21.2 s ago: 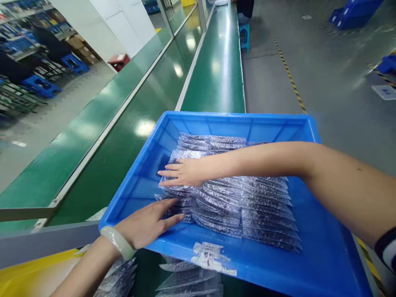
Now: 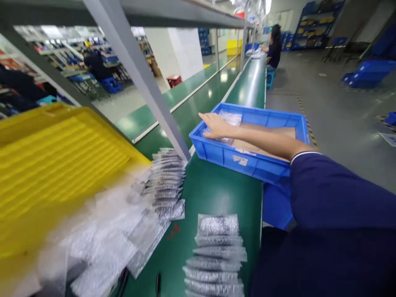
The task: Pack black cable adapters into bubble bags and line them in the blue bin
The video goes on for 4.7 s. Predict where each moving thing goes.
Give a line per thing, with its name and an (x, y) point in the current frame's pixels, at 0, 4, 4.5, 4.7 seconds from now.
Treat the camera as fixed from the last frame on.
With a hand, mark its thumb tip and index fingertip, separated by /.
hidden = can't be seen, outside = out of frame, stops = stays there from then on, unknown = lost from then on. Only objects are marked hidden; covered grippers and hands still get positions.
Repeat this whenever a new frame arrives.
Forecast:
bunch of filled bubble bags: (215, 256) (215, 256) (215, 256) (205, 152)
right hand: (205, 139)/(201, 122) (245, 151)/(231, 141) (252, 164)/(241, 163) (227, 137)/(224, 137)

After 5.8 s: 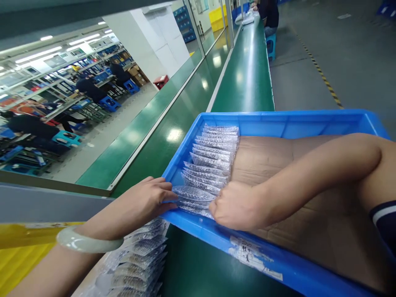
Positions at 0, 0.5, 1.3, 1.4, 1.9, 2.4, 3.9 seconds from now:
bunch of filled bubble bags: (194, 199) (192, 197) (192, 195) (198, 196) (205, 193) (205, 199) (207, 194)
left hand: (177, 205)/(173, 209) (170, 196)/(165, 209) (182, 200)/(181, 202) (184, 210)/(187, 205) (197, 203)/(198, 182) (201, 202)/(208, 195) (213, 201)/(206, 194)
right hand: (224, 214)/(224, 218) (214, 218)/(215, 218) (208, 218)/(206, 221) (218, 260)/(220, 256) (258, 283)/(249, 290) (204, 200)/(206, 202) (210, 184)/(202, 182)

